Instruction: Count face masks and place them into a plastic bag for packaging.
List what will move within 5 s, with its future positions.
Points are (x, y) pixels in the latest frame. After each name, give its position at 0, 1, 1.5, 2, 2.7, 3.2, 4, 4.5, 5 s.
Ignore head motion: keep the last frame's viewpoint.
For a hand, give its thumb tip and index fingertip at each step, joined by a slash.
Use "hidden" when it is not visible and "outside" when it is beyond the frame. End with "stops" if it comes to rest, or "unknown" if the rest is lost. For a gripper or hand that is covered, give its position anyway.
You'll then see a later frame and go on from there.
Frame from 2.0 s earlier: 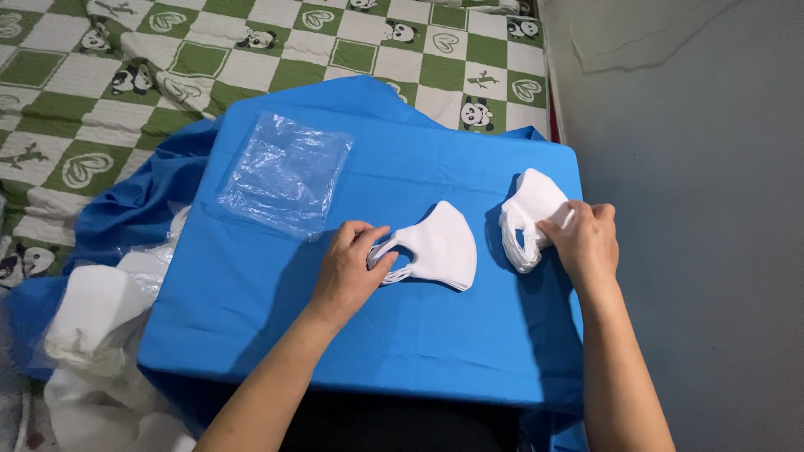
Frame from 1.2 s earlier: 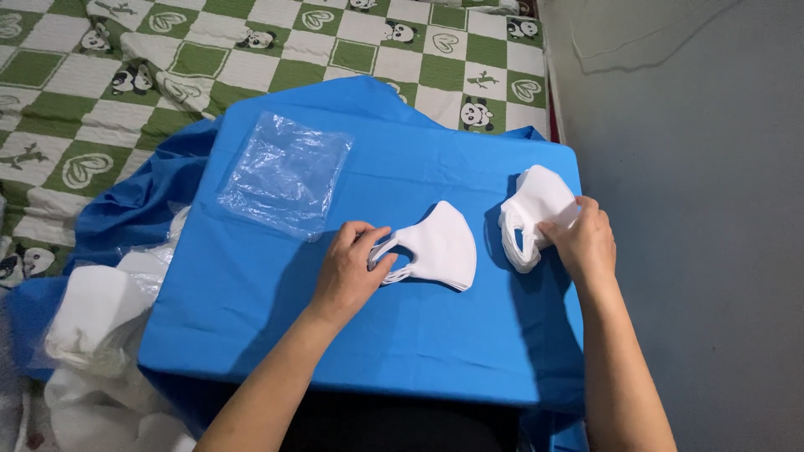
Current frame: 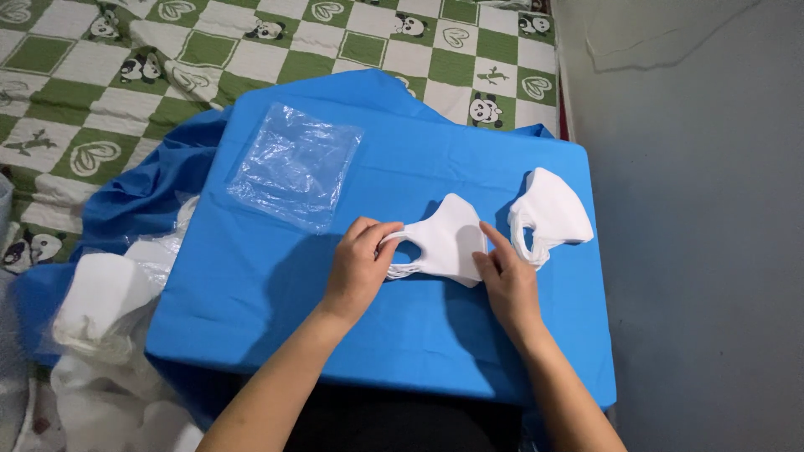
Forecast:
white face mask: (551, 208) (551, 208) (549, 204) (547, 205) (546, 203) (553, 199) (447, 234) stops
right hand: (481, 256)/(485, 224) (552, 230)/(564, 207) (563, 225)/(591, 210) (560, 228)/(583, 216) (561, 228)/(589, 205) (579, 211)/(583, 211) (480, 261)/(487, 228) (478, 263)/(472, 239) (542, 238)/(546, 218)

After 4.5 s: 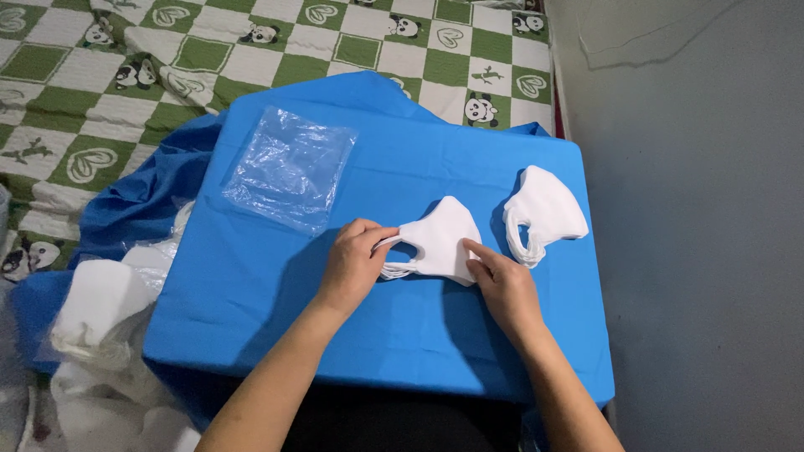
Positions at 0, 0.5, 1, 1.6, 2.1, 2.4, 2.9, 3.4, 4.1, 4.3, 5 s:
white face mask: (546, 206) (546, 206) (541, 202) (548, 199) (501, 216) (457, 230) (442, 239) (445, 239) (445, 239) (445, 239) hidden
white face mask: hidden hidden hidden hidden hidden (546, 206) (546, 206) (546, 206) (542, 202) (544, 203) (451, 226)
left hand: (387, 248)/(397, 231) (399, 250)/(392, 223) (401, 249)/(391, 224) (403, 250)/(391, 221) (427, 251)/(412, 201) (406, 228)/(411, 206) (392, 249)/(398, 224) (398, 250)/(395, 222) (405, 242)/(391, 219) (404, 238)/(391, 214) (396, 229)/(397, 201)
right hand: (474, 263)/(468, 240) (537, 237)/(541, 217) (560, 219)/(582, 203) (582, 211)/(591, 200) (540, 237)/(546, 226) (498, 247)/(504, 220) (476, 256)/(469, 233) (498, 252)/(493, 229) (559, 221)/(584, 198) (572, 214)/(581, 207) (492, 250)/(502, 214)

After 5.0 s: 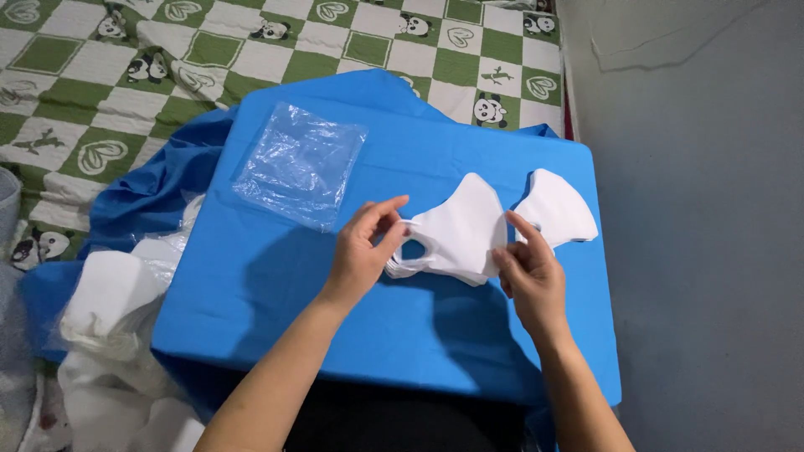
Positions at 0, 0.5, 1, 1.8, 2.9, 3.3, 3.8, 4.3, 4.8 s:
white face mask: (461, 227) (452, 239) (452, 239) (451, 240) (451, 240) hidden hidden hidden hidden
white face mask: (557, 208) (557, 208) (557, 208) (552, 205) (502, 221) (461, 234) (451, 239) stops
left hand: (404, 228)/(407, 200) (402, 249)/(406, 220) (397, 247)/(406, 227) (409, 242)/(399, 216) (434, 261)/(419, 197) (405, 233)/(409, 211) (398, 249)/(406, 228) (408, 248)/(401, 219) (411, 244)/(398, 219)
right hand: (501, 252)/(512, 216) (487, 260)/(486, 231) (485, 260)/(478, 240) (565, 224)/(593, 207) (544, 243)/(549, 228) (501, 251)/(508, 222) (484, 259)/(474, 241) (534, 241)/(536, 219) (564, 226)/(594, 203)

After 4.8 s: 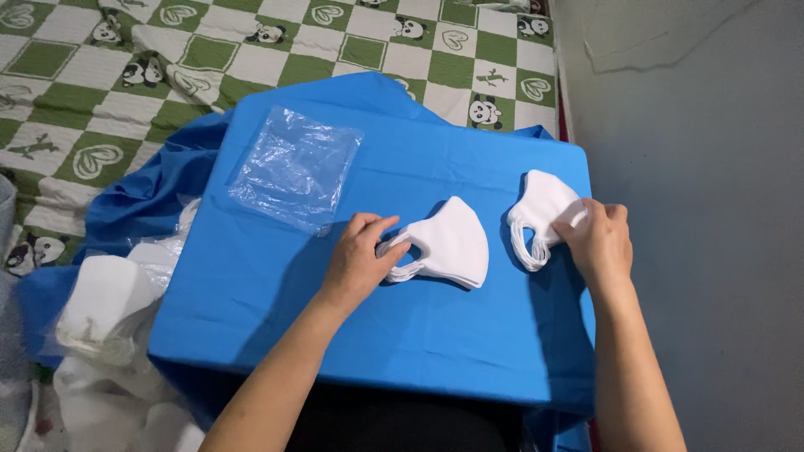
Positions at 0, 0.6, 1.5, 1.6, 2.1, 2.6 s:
white face mask: (546, 206) (524, 202) (451, 239) stops
left hand: (408, 245)/(395, 220) (421, 246)/(412, 210) (401, 247)/(406, 223) (400, 249)/(403, 225) (394, 247)/(403, 229) (407, 249)/(397, 218)
right hand: (560, 226)/(589, 203) (566, 220)/(567, 210) (487, 259)/(484, 231) (484, 260)/(478, 234) (481, 262)/(471, 247) (574, 222)/(591, 201)

